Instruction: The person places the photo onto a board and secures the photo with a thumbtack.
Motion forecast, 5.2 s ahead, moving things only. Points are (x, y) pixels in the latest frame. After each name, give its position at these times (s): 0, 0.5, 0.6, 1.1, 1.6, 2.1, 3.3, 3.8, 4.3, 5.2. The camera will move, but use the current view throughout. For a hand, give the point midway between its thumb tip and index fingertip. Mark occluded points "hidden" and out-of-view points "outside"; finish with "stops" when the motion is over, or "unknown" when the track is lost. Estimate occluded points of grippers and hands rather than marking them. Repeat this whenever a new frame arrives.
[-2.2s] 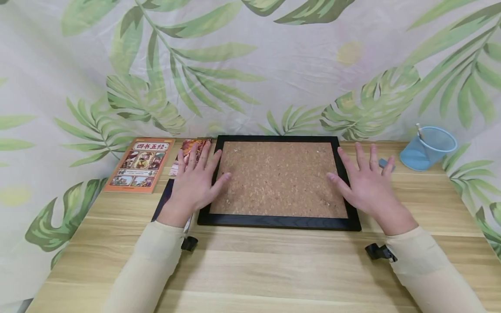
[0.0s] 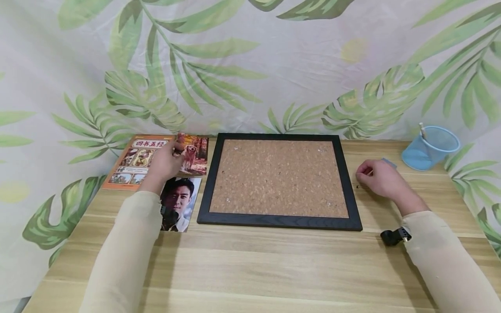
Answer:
golden retriever photo: (192, 155) (189, 152) (192, 154) (213, 160) (233, 168) (250, 174) stops
small thumbtack: (357, 175) (355, 171) (354, 170) (351, 168) (343, 166) (334, 167) (266, 156) (256, 154) stops
left hand: (176, 152) (174, 149) (176, 149) (195, 158) (217, 167) (234, 170) (237, 173) stops
right hand: (346, 175) (345, 171) (344, 170) (341, 169) (334, 168) (324, 169) (259, 160) (248, 156) stops

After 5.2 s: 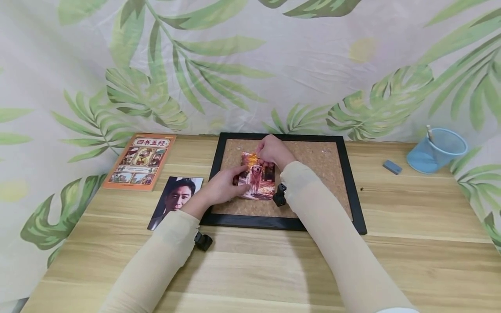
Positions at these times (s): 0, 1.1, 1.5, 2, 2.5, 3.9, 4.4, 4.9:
portrait photo of a man: (176, 200) (176, 200) (176, 200) (182, 205) (179, 201) (290, 177) (311, 177) (311, 177)
small thumbtack: (362, 189) (362, 189) (362, 189) (362, 189) (362, 187) (363, 188) (359, 185) (335, 169)
left hand: (240, 174) (209, 177) (166, 194) (161, 199) (161, 194) (265, 171) (285, 170) (286, 171)
right hand: (250, 155) (265, 155) (314, 168) (353, 182) (352, 186) (353, 189) (348, 187) (324, 170)

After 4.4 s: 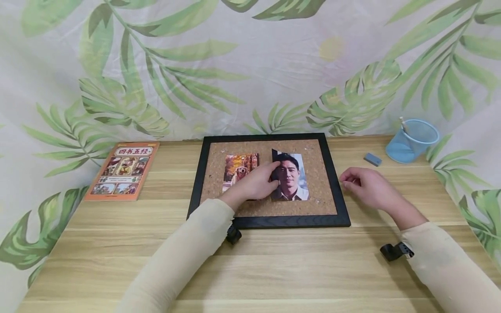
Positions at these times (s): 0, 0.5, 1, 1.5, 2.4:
small thumbtack: (341, 180) (317, 165) (291, 155) stops
right hand: (331, 182) (307, 167) (282, 156) stops

